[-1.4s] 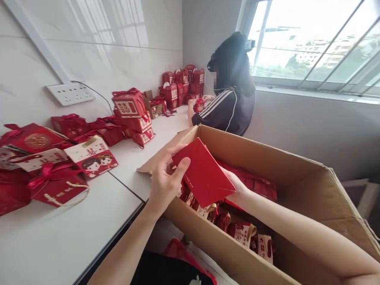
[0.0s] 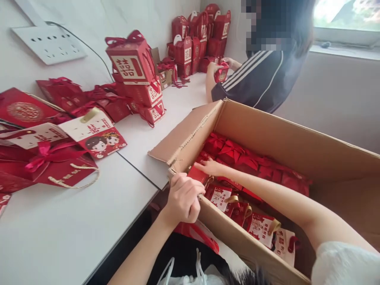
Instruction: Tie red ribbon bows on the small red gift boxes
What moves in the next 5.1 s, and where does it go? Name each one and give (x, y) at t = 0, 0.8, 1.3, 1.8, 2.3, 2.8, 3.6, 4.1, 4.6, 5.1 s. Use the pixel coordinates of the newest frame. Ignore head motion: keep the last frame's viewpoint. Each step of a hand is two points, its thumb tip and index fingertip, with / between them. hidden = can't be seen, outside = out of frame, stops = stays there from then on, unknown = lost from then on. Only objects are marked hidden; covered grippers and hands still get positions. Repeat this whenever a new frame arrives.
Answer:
red and white cartoon couple gift box with red loop: hidden outside (73, 248) (88, 230) (84, 228) (82, 229) (88, 225) (85, 226) (90, 223) (92, 222)
left hand: (194, 196)/(204, 194) outside (39, 244)/(64, 232) (69, 218)/(82, 206) (69, 206)/(81, 196) (69, 209)/(78, 191) (75, 198)/(80, 195) (70, 211)/(79, 194) (75, 210)/(81, 189) (77, 205)/(84, 188)

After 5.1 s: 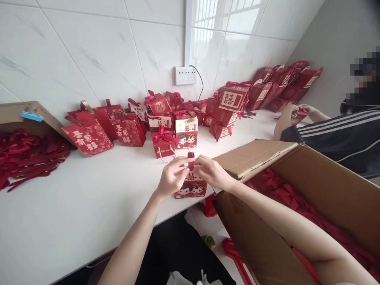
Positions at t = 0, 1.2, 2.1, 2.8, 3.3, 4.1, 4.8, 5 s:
red and white cartoon couple gift box with red loop: (191, 182) (230, 172) (314, 195) (270, 223) hidden hidden hidden hidden
red and white cartoon couple gift box with red loop: hidden (118, 144) (118, 144) (118, 144) (118, 144) (126, 150) (155, 181) (167, 193)
left hand: (188, 168)/(194, 160) (210, 169)/(225, 169) (255, 209)/(259, 191) (255, 209)/(258, 193) (258, 216)/(259, 195) (103, 142)/(101, 140) (151, 207)/(147, 192) (148, 210)/(147, 201)
right hand: (197, 168)/(194, 172) (253, 170)/(236, 164) (323, 186)/(299, 182) (261, 210)/(267, 222) unknown

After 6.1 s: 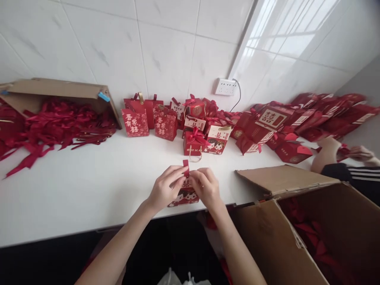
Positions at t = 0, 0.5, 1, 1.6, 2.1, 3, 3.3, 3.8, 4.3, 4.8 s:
red and white cartoon couple gift box with red loop: (184, 191) (186, 192) (187, 192) (182, 193) (128, 158) (121, 156) stops
small red gift box with ribbon bow and rope handle: (193, 144) (193, 144) (193, 144) (193, 144) (193, 144) (172, 190) (172, 198) (173, 195) stops
left hand: (183, 177)/(191, 169) (185, 178)/(191, 168) (184, 176)/(189, 170) (184, 178)/(180, 184) (125, 158)/(122, 158) (162, 187)/(163, 171) (163, 199)/(160, 184) (155, 181)/(158, 174) (165, 185)/(165, 182) (164, 187)/(159, 194)
right hand: (192, 176)/(189, 174) (191, 177)/(191, 180) (191, 176)/(191, 180) (193, 178)/(191, 182) (196, 154)/(204, 148) (182, 182)/(187, 171) (177, 177)/(180, 182) (183, 199)/(188, 208) (186, 183)/(191, 195) (187, 179)/(193, 191)

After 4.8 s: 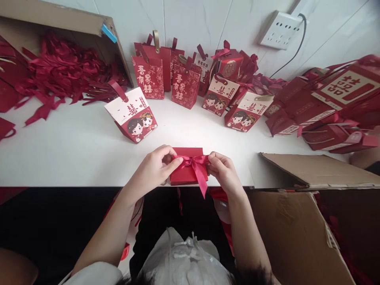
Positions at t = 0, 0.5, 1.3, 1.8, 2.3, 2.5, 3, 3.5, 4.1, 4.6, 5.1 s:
small red gift box with ribbon bow and rope handle: (188, 166) (185, 170) (191, 173) (194, 172) (193, 171) (192, 172) (192, 174) (190, 173) (144, 131) stops
red and white cartoon couple gift box with gold loop: (248, 111) (248, 111) (248, 111) (248, 111) (248, 111) (248, 111) (248, 111) (248, 111) (248, 111) (241, 113) (200, 165)
left hand: (181, 159)/(175, 164) (173, 163)/(165, 173) (177, 167)/(170, 174) (190, 168)/(192, 168) (193, 169)/(193, 169) (184, 160)/(179, 154) (179, 163)/(171, 176) (181, 187)/(167, 147) (150, 137)/(114, 123) (179, 165)/(180, 151) (192, 152)/(187, 140)
right hand: (208, 154)/(213, 168) (205, 160)/(209, 172) (186, 197)/(176, 196) (219, 195)/(213, 198) (206, 161)/(212, 175) (210, 159)/(213, 175) (207, 161)/(212, 176) (217, 169)/(207, 177) (229, 148)/(226, 151) (247, 109)/(250, 110) (212, 157)/(211, 161)

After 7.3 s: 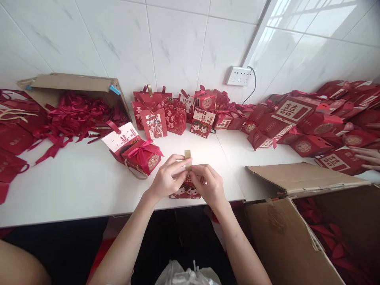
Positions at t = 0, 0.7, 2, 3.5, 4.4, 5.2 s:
red and white cartoon couple gift box with gold loop: (186, 184) (186, 184) (186, 185) (196, 186) (192, 188) (147, 137)
left hand: (184, 170)/(194, 160) (184, 170)/(194, 160) (187, 170)/(186, 170) (181, 190)/(178, 176) (176, 170)/(174, 174) (179, 191)/(184, 193)
right hand: (194, 172)/(190, 170) (195, 171)/(191, 169) (193, 173)/(191, 174) (211, 162)/(209, 163) (205, 173)/(197, 174) (163, 144)/(163, 143)

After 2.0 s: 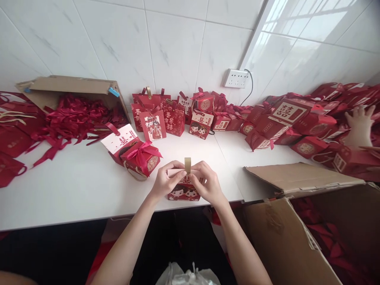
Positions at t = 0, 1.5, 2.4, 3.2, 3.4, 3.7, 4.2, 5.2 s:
red and white cartoon couple gift box with gold loop: (185, 185) (194, 187) (190, 188) (145, 139) (136, 138) stops
left hand: (186, 171)/(184, 171) (180, 191)/(177, 177) (175, 172)/(173, 175) (178, 192)/(183, 194) stops
right hand: (191, 174)/(189, 175) (209, 163)/(207, 164) (204, 174)/(196, 175) (162, 146)/(162, 145) (150, 146)/(148, 143) (165, 140)/(165, 135) (275, 101)/(303, 92) (279, 97)/(313, 91)

